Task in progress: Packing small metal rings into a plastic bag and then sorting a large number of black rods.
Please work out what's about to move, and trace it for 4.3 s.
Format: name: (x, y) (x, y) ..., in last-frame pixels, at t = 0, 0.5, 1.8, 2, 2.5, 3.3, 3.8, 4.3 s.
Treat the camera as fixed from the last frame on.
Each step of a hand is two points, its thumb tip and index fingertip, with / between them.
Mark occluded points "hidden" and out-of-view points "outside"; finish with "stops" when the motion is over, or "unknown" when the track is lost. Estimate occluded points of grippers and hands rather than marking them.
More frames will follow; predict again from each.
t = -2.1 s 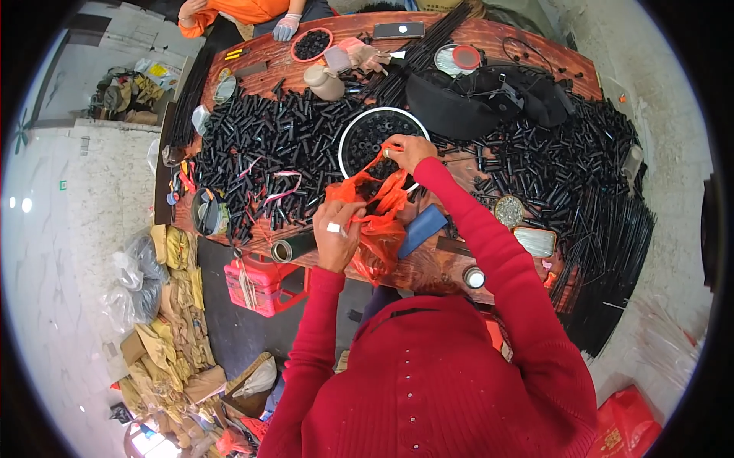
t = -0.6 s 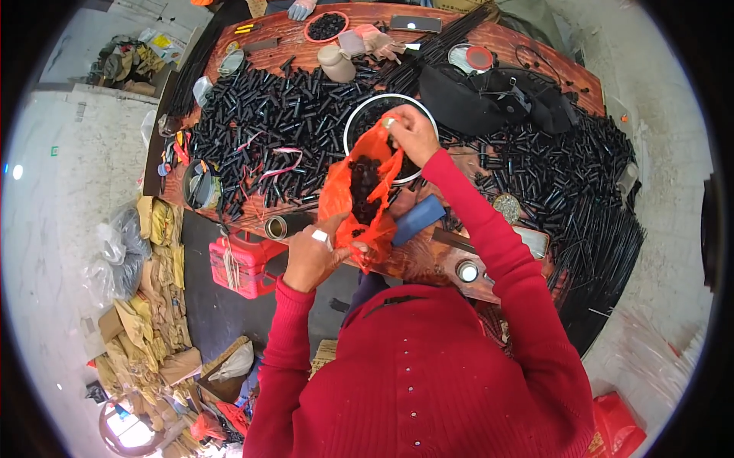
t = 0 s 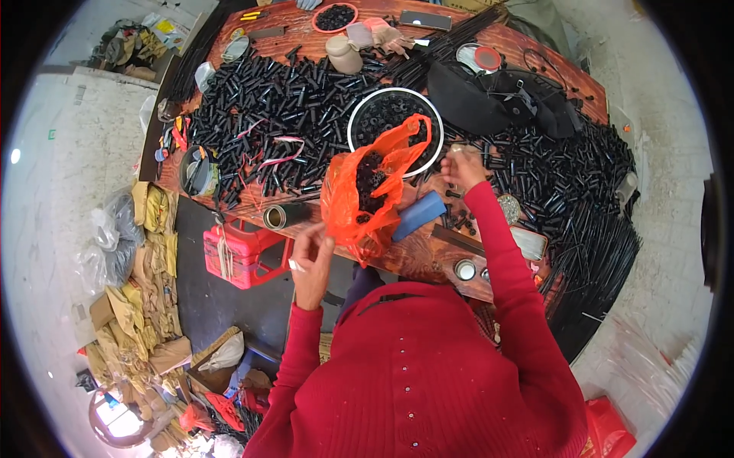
orange plastic bag: (365, 195) (367, 190) (355, 198) (345, 203) (345, 197) (342, 217) (342, 214) (338, 221)
steel bowl: (395, 132) (396, 131) (439, 123) (427, 190) (416, 206) (378, 191) (376, 203) (368, 197)
left hand: (338, 245)/(328, 229) (351, 232)/(349, 223) (325, 229)/(333, 214) (326, 232)/(341, 213) (368, 241)/(364, 227) (359, 254)/(359, 233) (350, 237)/(355, 228) (334, 238)/(341, 225)
right hand: (452, 146)/(445, 149) (420, 154)/(417, 158) (514, 137)/(507, 150) (499, 182)/(497, 194) (468, 194)/(469, 202) (419, 181)/(432, 188) (406, 185)/(416, 179) (405, 177)/(416, 168)

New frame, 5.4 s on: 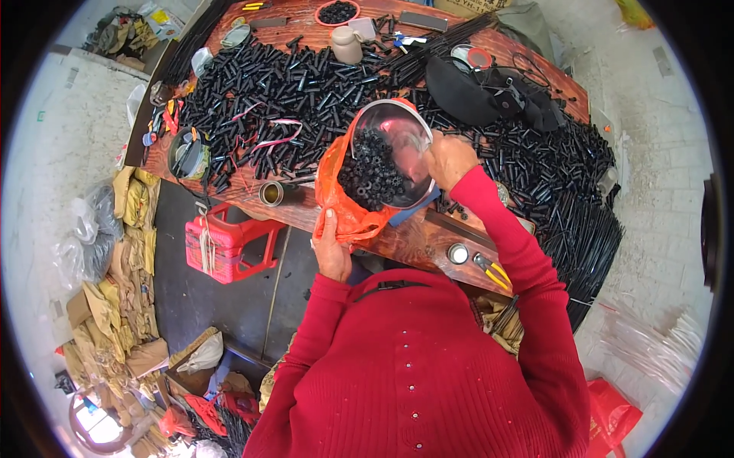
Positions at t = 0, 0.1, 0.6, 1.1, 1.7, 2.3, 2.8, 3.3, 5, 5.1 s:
orange plastic bag: (339, 195) (338, 194) (341, 191) (370, 176) (363, 186) (401, 159) (399, 119) (392, 137) (380, 143) (380, 143)
steel bowl: (389, 156) (390, 157) (399, 172) (471, 160) (474, 158) (473, 158) (471, 157) (475, 159) (510, 198) (506, 193)
blue rectangular block: (415, 207) (415, 207) (415, 207) (415, 207) (415, 207) (415, 207) (415, 207) (415, 207) (410, 194) (425, 188)
left hand: (327, 212)/(335, 202) (326, 212)/(334, 203) (325, 212)/(333, 202) (315, 208)/(326, 197) (279, 171)/(307, 155) (290, 103)/(327, 98) (313, 67)/(338, 67) (315, 125)/(326, 119) (391, 215)/(387, 195) (403, 211)/(400, 191)
right hand: (429, 150)/(437, 144) (434, 151)/(439, 148) (444, 171)/(439, 173) (502, 184)/(497, 184) (493, 182)/(487, 189) (492, 184)/(485, 188) (491, 185)/(485, 186) (491, 188)/(485, 188) (540, 224)/(533, 227) (540, 215)/(533, 217)

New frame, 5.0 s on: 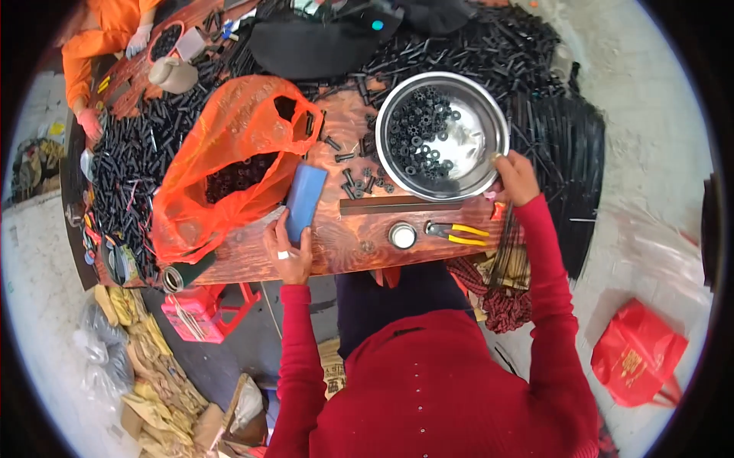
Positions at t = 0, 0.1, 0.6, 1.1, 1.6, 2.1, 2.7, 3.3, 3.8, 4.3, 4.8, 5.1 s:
orange plastic bag: (233, 166) (233, 166) (233, 166) (233, 166) (233, 166) (233, 166) (233, 166) (233, 166) (233, 166) (238, 202) (236, 223) (237, 230)
steel bowl: (442, 136) (435, 133) (437, 121) (366, 165) (300, 224) (301, 235) (320, 230) (336, 164) (309, 151) (310, 150) (272, 115) (248, 120)
blue rectangular block: (303, 203) (318, 183) (342, 148) (350, 208) (361, 293) stops
left hand: (305, 228)/(286, 210) (315, 216)/(298, 198) (344, 167)/(328, 150) (289, 250)/(280, 230) (280, 260)/(252, 251) (278, 267)/(252, 257) (277, 252)/(252, 230) (248, 212)/(212, 215) (205, 209)/(186, 208) (219, 242)/(206, 225) (216, 245)/(212, 226) (209, 243)/(210, 225)
right hand: (497, 155)/(489, 159) (492, 143)/(484, 148) (493, 132)/(488, 138) (418, 154)/(420, 155) (334, 193)/(341, 184) (316, 218)/(304, 213) (320, 230)/(295, 216) (380, 144)/(374, 140) (357, 125)/(365, 131) (355, 121)/(360, 127) (315, 96)/(318, 95) (280, 96)/(283, 82)

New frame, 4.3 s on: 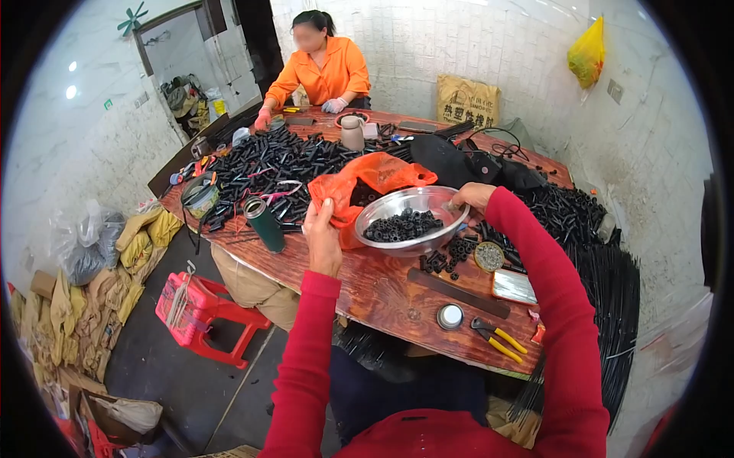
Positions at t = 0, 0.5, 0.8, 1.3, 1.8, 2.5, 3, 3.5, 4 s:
orange plastic bag: (361, 189) (345, 205) (341, 209) (336, 205) (348, 212) (360, 183) (365, 201) stops
steel bowl: (411, 220) (401, 183) (388, 173) (374, 180) (373, 168) (383, 251) (365, 292) (382, 293) (372, 286)
left hand: (328, 199)/(329, 186) (321, 203)/(328, 195) (319, 196)/(329, 191) (314, 200)/(324, 194) (314, 205)/(324, 200) (296, 239)/(307, 231) (325, 295)/(321, 270) (352, 302)/(349, 282) (392, 330)/(395, 317)
right hand: (451, 204)/(452, 213) (436, 177)/(435, 183) (419, 162)/(422, 161) (404, 162)/(410, 160) (400, 159)/(404, 150) (424, 236)/(419, 232) (432, 259)/(436, 257) (453, 271)/(448, 254) (450, 268)/(449, 261)

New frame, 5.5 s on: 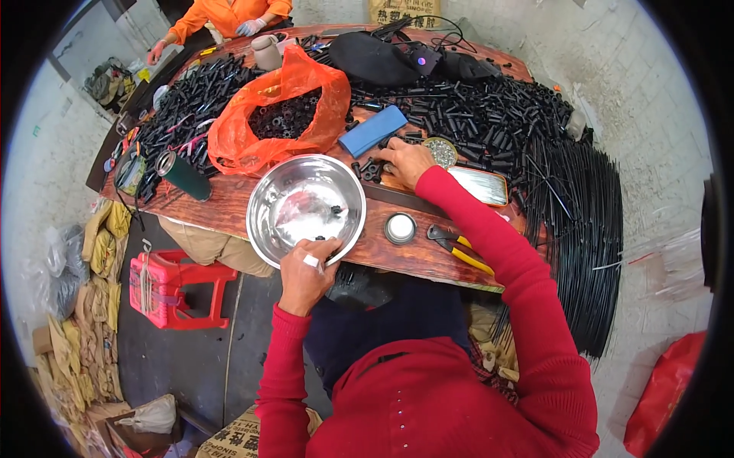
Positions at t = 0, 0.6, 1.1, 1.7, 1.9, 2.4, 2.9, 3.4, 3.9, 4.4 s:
left hand: (336, 258)/(338, 242) (336, 258)/(337, 243) (335, 260)/(337, 245) (336, 257)/(337, 244) (337, 258)/(337, 245) (335, 255)/(337, 240) (335, 257)/(338, 242) (337, 249)/(338, 237) (332, 246)/(332, 232) (306, 338)/(299, 325)
right hand: (389, 167)/(379, 156) (363, 171)/(360, 161) (406, 162)/(402, 147) (403, 171)/(395, 159) (404, 171)/(397, 159) (349, 204)/(338, 186) (395, 160)/(388, 149) (349, 177)/(344, 166) (400, 159)/(393, 152) (401, 312)/(392, 308)

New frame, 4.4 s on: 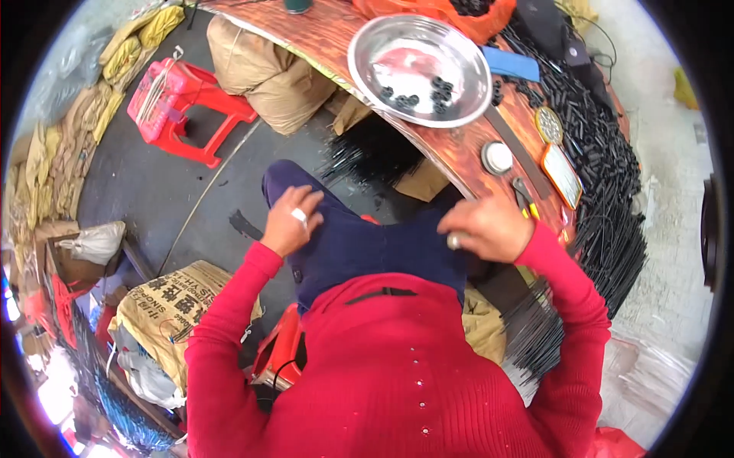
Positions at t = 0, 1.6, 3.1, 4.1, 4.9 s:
left hand: (318, 212)/(320, 194) (274, 247)/(279, 243) (186, 169)/(196, 171) (348, 125)/(352, 124) (349, 137)/(341, 131)
right hand: (459, 238)/(451, 228) (238, 224)/(242, 227) (220, 183)/(219, 181) (348, 201)/(348, 198) (403, 184)/(403, 186)

